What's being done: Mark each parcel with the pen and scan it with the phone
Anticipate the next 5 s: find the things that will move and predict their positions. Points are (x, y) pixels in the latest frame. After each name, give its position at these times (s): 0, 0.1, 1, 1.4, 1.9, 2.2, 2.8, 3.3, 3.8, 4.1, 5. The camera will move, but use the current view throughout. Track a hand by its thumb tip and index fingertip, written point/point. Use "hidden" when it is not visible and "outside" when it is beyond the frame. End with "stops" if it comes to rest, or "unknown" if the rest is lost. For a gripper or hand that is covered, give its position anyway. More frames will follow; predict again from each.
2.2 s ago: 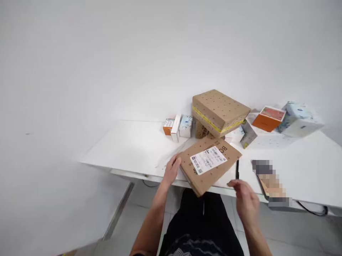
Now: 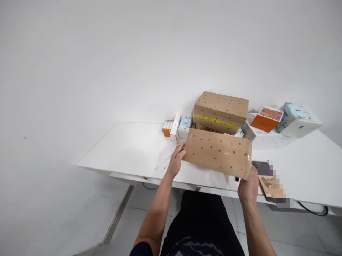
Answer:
brown cardboard box with wide yellow tape: (218, 153) (211, 162) (206, 166) (205, 162) stops
black pen: (237, 178) (237, 178) (237, 178) (237, 178) (238, 160) (247, 170) (240, 154) (235, 150) (230, 149) (236, 151) hidden
left hand: (184, 150)/(187, 143) (177, 159)/(180, 149) (175, 174)/(174, 163) (173, 176)/(173, 164) (169, 172)/(169, 164) (187, 185)/(190, 180) (220, 168)/(219, 158) stops

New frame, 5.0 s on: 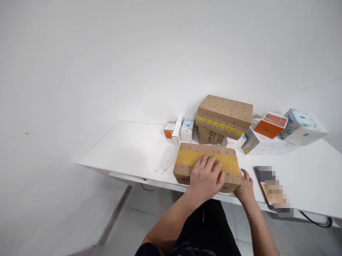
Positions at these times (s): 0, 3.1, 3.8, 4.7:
brown cardboard box with wide yellow tape: (207, 166) (208, 170) (152, 167) (148, 126)
smartphone in patterned case: (273, 190) hidden (261, 185) (260, 185)
left hand: (222, 173)/(221, 163) (202, 187)/(209, 156) (156, 174)/(146, 160) (162, 127)/(157, 120)

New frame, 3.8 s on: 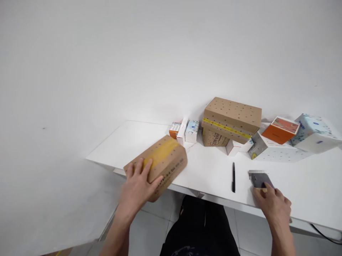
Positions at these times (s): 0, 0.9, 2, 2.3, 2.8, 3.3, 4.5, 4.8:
brown cardboard box with wide yellow tape: (157, 166) (155, 126) stops
small orange printed box: (175, 130) (175, 130) (188, 171) (206, 176) (204, 180) (206, 179) (208, 174) (209, 171)
left hand: (160, 173)/(152, 159) (168, 127)/(164, 120) (181, 173)/(179, 166) (197, 175)/(200, 172) (196, 173)/(201, 172) (196, 172)/(202, 170) (200, 173)/(200, 168) (199, 172)/(200, 167)
right hand: (257, 188)/(264, 184) (255, 186)/(264, 183) (254, 186)/(263, 182) (232, 183)/(231, 173) (213, 196)/(210, 174) (209, 190)/(210, 171) (219, 179)/(215, 173) (220, 178)/(216, 173)

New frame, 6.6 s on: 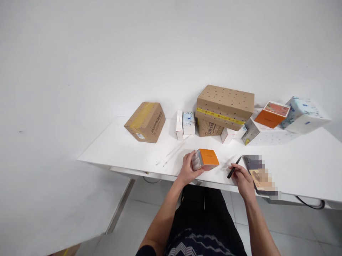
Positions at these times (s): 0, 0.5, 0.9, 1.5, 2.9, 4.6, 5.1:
black pen: (235, 167) (244, 167) (222, 158) (210, 157) (218, 162) stops
smartphone in patterned case: (260, 176) (260, 176) (260, 176) (260, 176) (259, 175) (204, 177) (202, 176)
right hand: (234, 168)/(231, 164) (242, 162)/(236, 158) (208, 154)/(208, 157) (200, 156)/(199, 158) (240, 165)/(248, 159) (211, 167)/(196, 165) (210, 166)/(194, 165)

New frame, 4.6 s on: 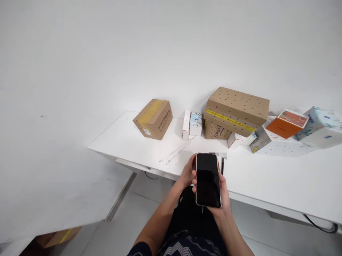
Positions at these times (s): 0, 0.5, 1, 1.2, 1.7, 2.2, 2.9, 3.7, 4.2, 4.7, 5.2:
smartphone in patterned case: (208, 180) (206, 179) (212, 181) (241, 181) (263, 183) stops
small orange printed box: hidden hidden (198, 163) (206, 164) (166, 149) (168, 137) (170, 124) stops
flat white box: (186, 124) (186, 124) (186, 124) (186, 124) (186, 124) (186, 124) (180, 128) (206, 166) (207, 166) (210, 164) (205, 166)
right hand: (216, 171)/(201, 167) (214, 170)/(198, 167) (220, 172)/(203, 167) (250, 176)/(236, 168) (251, 177)/(261, 174) (230, 169)/(230, 167) (237, 172)/(235, 169) (227, 176)/(224, 169) (224, 177)/(223, 168) (224, 181)/(226, 168) (220, 176)/(223, 165)

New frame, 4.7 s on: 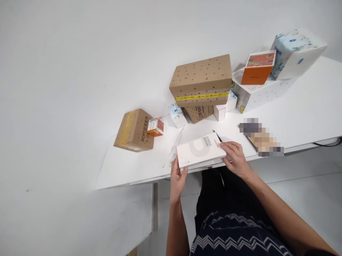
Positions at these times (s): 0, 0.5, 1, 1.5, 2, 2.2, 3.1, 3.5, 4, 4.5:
black pen: (221, 141) (221, 141) (221, 141) (221, 141) (221, 141) (221, 141) (223, 136) (229, 138) (210, 143) (208, 143)
left hand: (186, 166)/(179, 155) (183, 161)/(182, 157) (181, 159)/(182, 158) (187, 163)/(181, 153) (175, 158)/(172, 150) (175, 147)/(174, 143) (179, 151)/(180, 146) (188, 152)/(187, 146) (194, 153)/(193, 147) (194, 152)/(194, 148)
right hand: (225, 156)/(219, 144) (219, 153)/(217, 142) (218, 150)/(218, 149) (220, 161)/(219, 148) (218, 159)/(219, 157) (218, 160)/(219, 163) (225, 143)/(221, 137) (226, 142)/(227, 139) (202, 144)/(202, 143) (202, 144)/(203, 148)

